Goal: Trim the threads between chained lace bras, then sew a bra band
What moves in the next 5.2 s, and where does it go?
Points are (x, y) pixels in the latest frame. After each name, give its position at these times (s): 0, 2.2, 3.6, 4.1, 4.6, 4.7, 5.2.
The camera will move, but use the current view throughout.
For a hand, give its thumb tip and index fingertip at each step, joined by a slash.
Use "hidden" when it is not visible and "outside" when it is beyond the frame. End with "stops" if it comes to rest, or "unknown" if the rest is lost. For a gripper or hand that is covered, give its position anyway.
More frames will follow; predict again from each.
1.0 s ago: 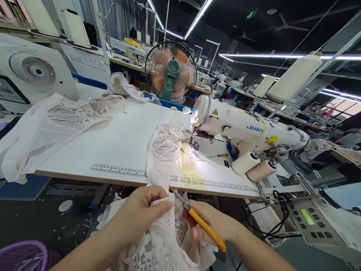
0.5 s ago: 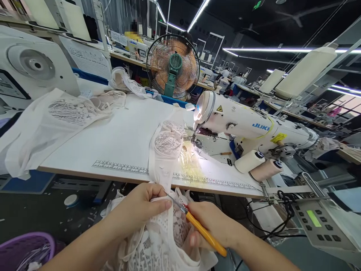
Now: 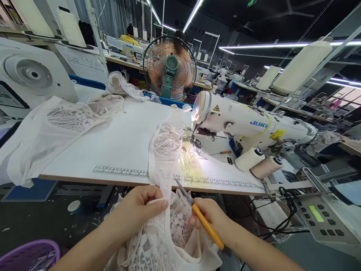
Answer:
orange and red handled scissors: (197, 212) (233, 236) (229, 215) (226, 218) (221, 223) (219, 223) (219, 218)
pale pink lace bra: (164, 239) (164, 267) (159, 242) (156, 246) (185, 236) (195, 244) (202, 241)
left hand: (171, 200)/(158, 211) (120, 216)/(110, 217) (111, 204)/(106, 211) (111, 208)/(108, 218) (167, 208)/(170, 191) (198, 227)/(199, 213) (203, 216)/(203, 218)
right hand: (185, 223)/(198, 220) (218, 232)/(219, 232) (211, 216)/(213, 218) unknown

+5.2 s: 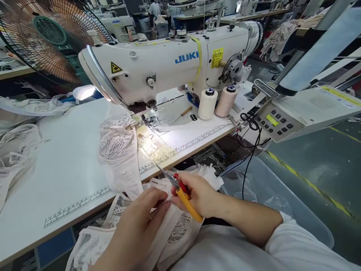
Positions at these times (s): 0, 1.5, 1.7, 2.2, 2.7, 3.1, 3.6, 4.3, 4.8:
orange and red handled scissors: (181, 193) (188, 207) (188, 205) (196, 193) (185, 204) (186, 204) (195, 191) (195, 196) (199, 198)
pale pink lace bra: (166, 230) (156, 230) (155, 230) (159, 227) (155, 233) (155, 233) (161, 225) (163, 234) (169, 230)
left hand: (166, 203)/(167, 204) (153, 198)/(152, 203) (154, 200)/(151, 205) (151, 199)/(154, 203) (148, 203)/(148, 205) (149, 202)/(150, 202) (149, 198)/(150, 204) (156, 200)/(155, 206) (165, 201)/(164, 211)
right hand: (168, 206)/(176, 195) (185, 226)/(193, 208) (184, 221)/(197, 209) (181, 211)/(185, 195) (182, 221)/(190, 202) (181, 226)/(190, 204) (180, 214)/(190, 191) (183, 219)/(189, 209) (185, 204)/(188, 197)

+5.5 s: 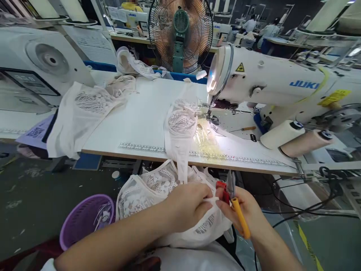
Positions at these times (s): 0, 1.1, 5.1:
orange and red handled scissors: (235, 203) (266, 207) (193, 169)
pale pink lace bra: (195, 224) (183, 225) hidden
pale pink lace bra: (181, 128) (181, 128) (149, 177)
left hand: (206, 202)/(209, 204) (127, 201)/(123, 207) unknown
right hand: (217, 203)/(222, 205) (242, 204)/(244, 206) (188, 174)/(195, 169)

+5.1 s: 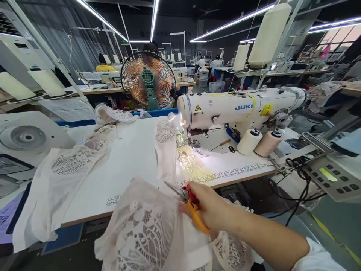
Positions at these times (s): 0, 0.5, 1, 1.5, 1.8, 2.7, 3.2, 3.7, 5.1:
orange and red handled scissors: (190, 205) (150, 242) (177, 192) (165, 194) (161, 195) (182, 199) (180, 220) (182, 213) (179, 213)
pale pink lace bra: (149, 230) (137, 233) (171, 238) (171, 237) (168, 235) (160, 232) (154, 241) (155, 239) (175, 236)
right hand: (186, 212)/(191, 204) outside/(168, 268) (182, 198)/(187, 193) (176, 201)/(179, 194) (173, 200)/(176, 193) (176, 219)/(184, 209) (173, 237)/(187, 233) (173, 231)/(186, 224) (188, 222)/(183, 214)

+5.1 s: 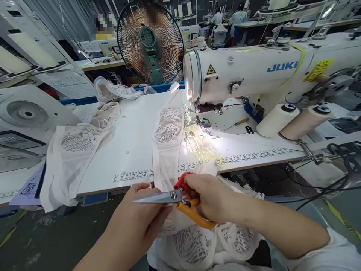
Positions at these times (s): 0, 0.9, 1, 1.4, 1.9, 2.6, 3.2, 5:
orange and red handled scissors: (180, 199) (217, 207) (221, 204) (222, 178) (221, 175) (210, 190) (209, 188) (261, 195)
pale pink lace bra: (175, 222) (170, 227) (176, 226) (203, 236) (200, 228) (177, 211) (173, 215) (172, 228)
right hand: (190, 208)/(185, 201) (200, 221)/(211, 211) (203, 213)/(211, 203) (196, 194)/(202, 183) (195, 183)/(201, 175) (205, 220)/(211, 197) (199, 206)/(209, 198) (240, 200)/(242, 195)

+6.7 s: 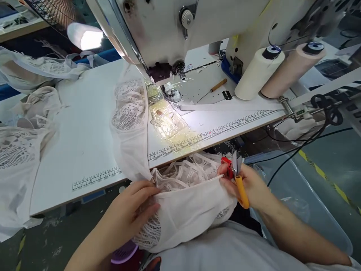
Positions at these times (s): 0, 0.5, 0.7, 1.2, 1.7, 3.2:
orange and red handled scissors: (237, 178) (231, 168) (231, 170) (225, 187) (226, 179) (244, 187)
pale pink lace bra: (180, 212) (185, 202) (187, 200) (202, 215) (207, 210) (196, 204)
right hand: (220, 181)/(222, 176) (212, 177)/(217, 167) (212, 178)/(218, 168) (216, 191)/(222, 182) (213, 188)/(221, 177) (225, 204)/(231, 182)

